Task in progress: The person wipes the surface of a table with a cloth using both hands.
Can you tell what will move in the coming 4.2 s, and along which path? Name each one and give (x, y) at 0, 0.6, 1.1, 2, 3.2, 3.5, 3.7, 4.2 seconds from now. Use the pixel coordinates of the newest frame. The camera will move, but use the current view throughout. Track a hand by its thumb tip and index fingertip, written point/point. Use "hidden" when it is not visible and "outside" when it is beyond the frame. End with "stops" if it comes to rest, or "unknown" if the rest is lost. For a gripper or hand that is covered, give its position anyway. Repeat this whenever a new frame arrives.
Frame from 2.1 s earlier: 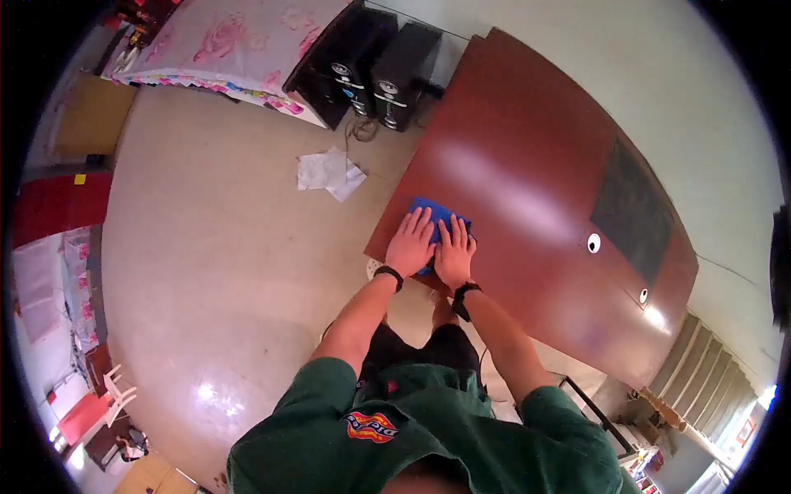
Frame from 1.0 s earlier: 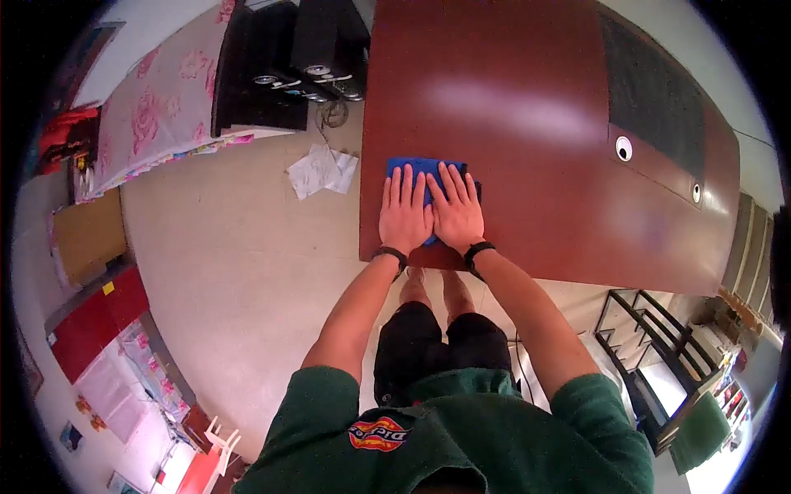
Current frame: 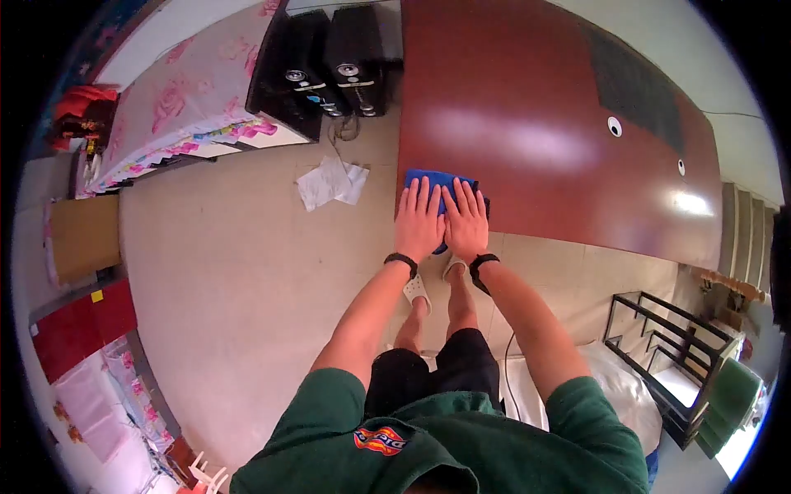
blue cleaning cloth: (442, 207) (446, 172) (450, 117) (451, 99) (490, 155) (497, 126) (496, 108) (499, 115)
left hand: (442, 214)/(436, 185) (446, 177)/(440, 148) (450, 122)/(445, 97) (452, 101)/(446, 78) (491, 160)/(486, 132) (496, 133)/(491, 104) (495, 114)/(489, 87) (497, 119)/(491, 91)
right hand: (447, 214)/(446, 186) (452, 176)/(449, 149) (454, 121)/(452, 98) (455, 100)/(454, 80) (496, 160)/(494, 133) (503, 129)/(500, 106) (502, 108)/(498, 87) (506, 116)/(503, 93)

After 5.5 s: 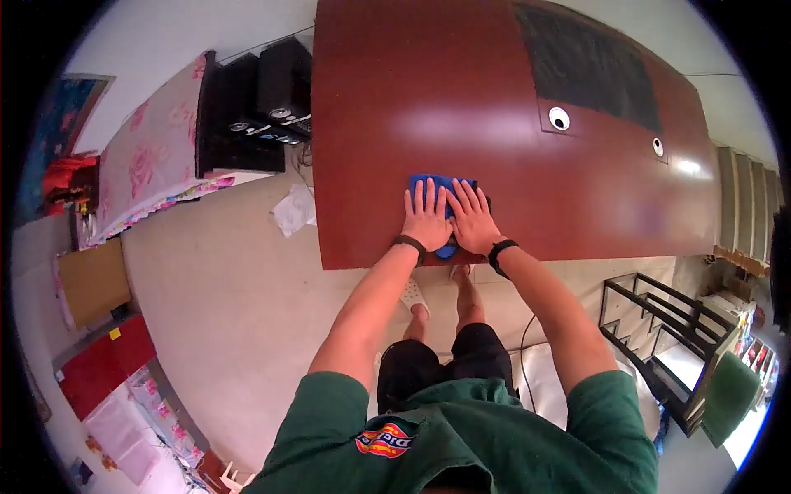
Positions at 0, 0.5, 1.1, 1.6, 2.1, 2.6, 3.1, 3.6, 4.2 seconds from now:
blue cleaning cloth: (446, 211) (467, 132) (469, 123) (478, 163) (493, 242) (498, 212) (509, 163) (508, 142) (530, 235)
left hand: (451, 220)/(438, 188) (472, 140)/(458, 109) (474, 128)/(459, 99) (481, 171)/(471, 138) (494, 252)/(488, 220) (500, 222)/(496, 188) (510, 173)/(501, 141) (509, 150)/(502, 119) (533, 245)/(528, 213)
right hand: (453, 219)/(449, 189) (475, 137)/(469, 109) (475, 127)/(469, 99) (484, 168)/(482, 140) (496, 252)/(498, 223) (503, 221)/(504, 190) (512, 173)/(511, 144) (512, 149)/(511, 121) (533, 244)/(538, 215)

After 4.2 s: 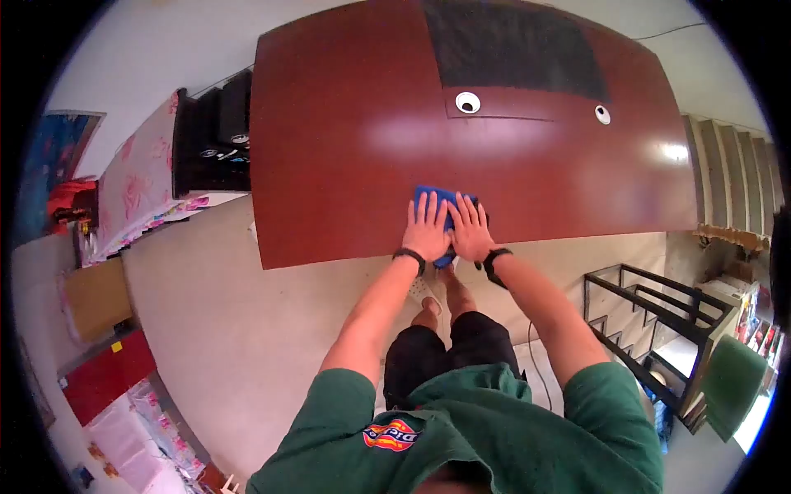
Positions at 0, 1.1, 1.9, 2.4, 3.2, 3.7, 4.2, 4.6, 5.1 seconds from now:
blue cleaning cloth: (445, 222) (463, 141) (476, 185) (484, 232) (501, 152) (500, 144) (523, 214) (528, 233) (544, 177)
left hand: (449, 232)/(441, 201) (462, 141)/(457, 117) (476, 190)/(469, 160) (485, 239)/(479, 210) (502, 158)/(492, 128) (503, 149)/(491, 120) (526, 222)/(518, 191) (529, 245)/(523, 213) (552, 187)/(537, 154)
right hand: (451, 231)/(451, 202) (464, 151)/(463, 122) (476, 192)/(475, 164) (485, 242)/(486, 212) (504, 159)/(499, 131) (503, 148)/(497, 122) (524, 222)/(523, 193) (527, 252)/(530, 217) (551, 194)/(545, 160)

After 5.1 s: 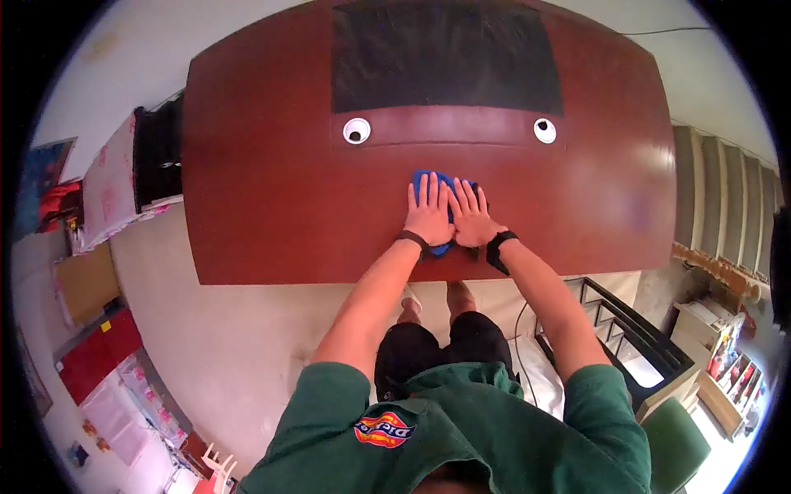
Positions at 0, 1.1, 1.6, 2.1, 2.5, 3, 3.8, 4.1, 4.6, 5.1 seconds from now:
blue cleaning cloth: (445, 210) (457, 220) (466, 261) (491, 195) (495, 175) (502, 204) (521, 241) (537, 202) (539, 178) (541, 223)
left hand: (452, 223)/(439, 183) (462, 233)/(450, 194) (469, 275)/(462, 238) (496, 208)/(486, 168) (499, 188)/(488, 148) (506, 217)/(497, 178) (530, 251)/(522, 213) (545, 216)/(533, 177) (547, 189)/(533, 151) (546, 237)/(542, 199)

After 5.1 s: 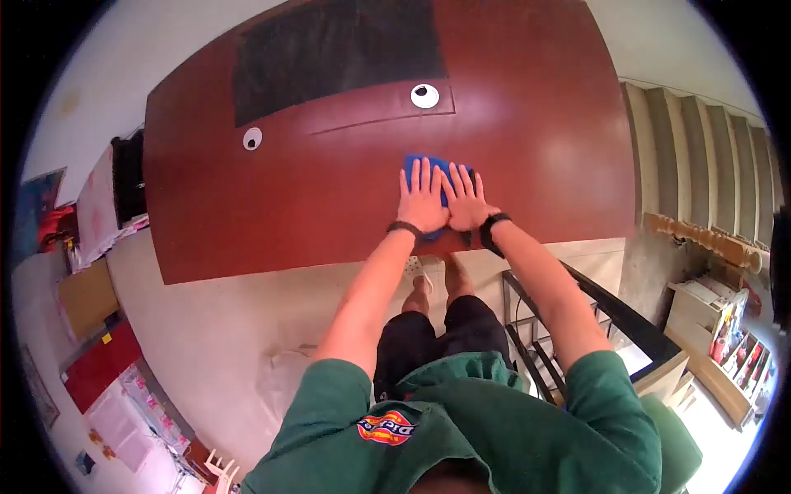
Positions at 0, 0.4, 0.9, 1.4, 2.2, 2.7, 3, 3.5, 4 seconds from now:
blue cleaning cloth: (439, 194) (445, 231) (465, 181) (471, 140) (486, 230) (499, 206) (515, 140) (515, 123) (521, 187)
left hand: (445, 208)/(434, 167) (454, 243)/(442, 205) (479, 191)/(462, 154) (484, 151)/(460, 115) (494, 243)/(484, 205) (508, 217)/(491, 180) (524, 150)/(504, 115) (523, 135)/(502, 99) (529, 200)/(520, 162)
right hand: (450, 212)/(444, 174) (455, 247)/(452, 210) (481, 193)/(471, 160) (485, 150)/(471, 120) (494, 246)/(492, 210) (512, 218)/(503, 184) (527, 151)/(515, 120) (527, 132)/(515, 101) (530, 204)/(529, 169)

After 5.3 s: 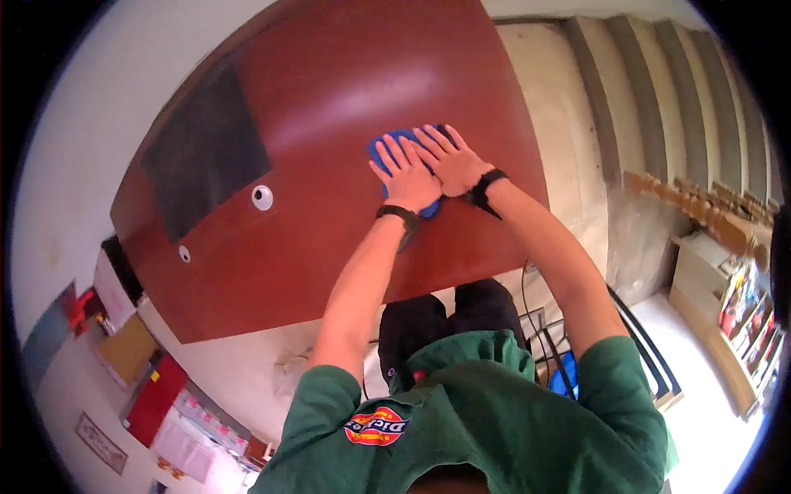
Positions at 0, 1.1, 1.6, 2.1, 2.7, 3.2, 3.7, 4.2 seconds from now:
blue cleaning cloth: (417, 167) (470, 248) (527, 229) (451, 257) (478, 248) (522, 227) (475, 236) (426, 252)
left hand: (433, 173)/(397, 140) (475, 264)/(484, 231) (526, 243)/(549, 223) (449, 272)/(475, 249) (474, 259)/(504, 237) (521, 238)/(546, 217) (472, 251)/(499, 231) (423, 265)/(445, 241)
right hand: (432, 175)/(413, 143) (470, 272)/(487, 241) (510, 251)/(543, 232) (440, 274)/(472, 259) (464, 268)/(497, 249) (504, 243)/(539, 226) (458, 253)/(498, 233) (410, 274)/(444, 250)

